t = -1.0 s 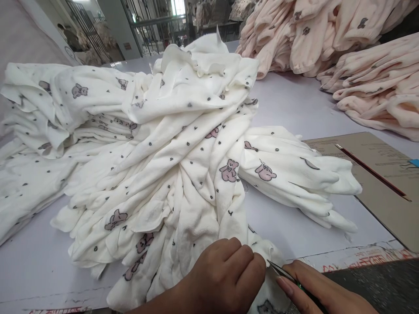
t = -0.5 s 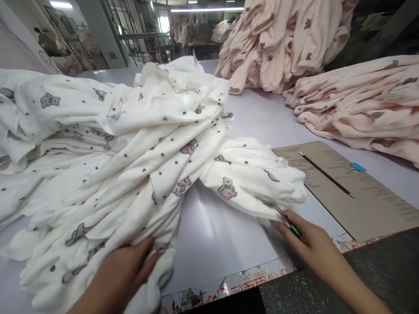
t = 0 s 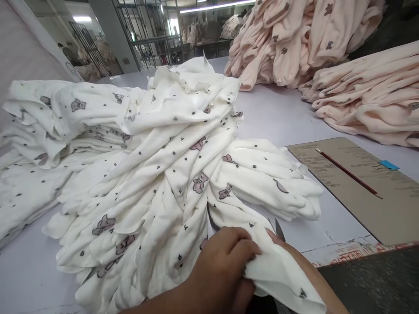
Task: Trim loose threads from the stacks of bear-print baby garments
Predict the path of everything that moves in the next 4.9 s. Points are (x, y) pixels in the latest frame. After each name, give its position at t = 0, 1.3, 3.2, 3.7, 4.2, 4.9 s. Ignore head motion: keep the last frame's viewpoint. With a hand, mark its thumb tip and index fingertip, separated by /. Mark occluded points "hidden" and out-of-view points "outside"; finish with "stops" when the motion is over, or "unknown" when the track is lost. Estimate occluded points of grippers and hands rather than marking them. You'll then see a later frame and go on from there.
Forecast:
green-handled thread snips: (280, 232) (293, 255) hidden hidden hidden (281, 233)
white bear-print baby garment: (259, 244) (250, 239) (228, 234) (226, 232) (231, 234) hidden
left hand: (252, 275)/(264, 256) (237, 263)/(237, 263) (237, 249)/(237, 252) (241, 269)/(248, 265) (240, 284)/(248, 290) (249, 263)/(257, 240)
right hand: (267, 232)/(259, 233) (259, 241)/(261, 257) unknown

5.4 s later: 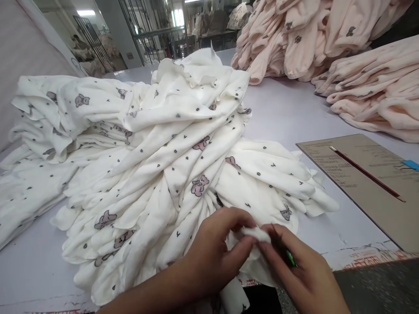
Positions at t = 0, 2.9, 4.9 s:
green-handled thread snips: (285, 252) (321, 244) hidden
white bear-print baby garment: (249, 227) (249, 240) hidden
left hand: (248, 238)/(254, 230) (228, 268)/(240, 272) (243, 240)/(251, 243)
right hand: (260, 243)/(260, 237) (277, 231)/(281, 221) unknown

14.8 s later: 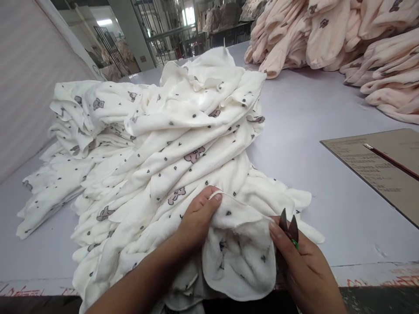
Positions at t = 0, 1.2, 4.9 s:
green-handled thread snips: (291, 234) (267, 244) (274, 257)
left hand: (223, 193)/(223, 201) (244, 214)/(245, 220) (250, 227)/(248, 231)
right hand: (268, 223)/(257, 225) (253, 242)/(251, 239) (254, 245)/(254, 247)

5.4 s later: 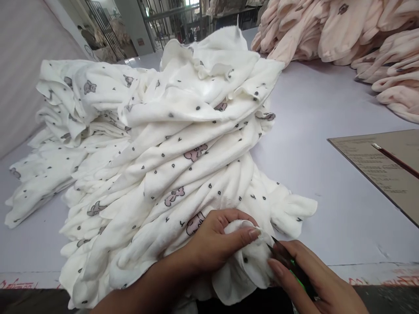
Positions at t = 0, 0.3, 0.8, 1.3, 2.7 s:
green-handled thread snips: (300, 248) (307, 241) (316, 232) (327, 251) (288, 262)
white bear-print baby garment: (245, 260) (250, 262) (199, 250) hidden hidden
white bear-print baby garment: hidden hidden (273, 219) (286, 245) (258, 235)
left hand: (261, 231)/(257, 232) (266, 240)/(265, 245) (198, 234)/(188, 255) (252, 257)/(265, 234) (257, 244)/(262, 240)

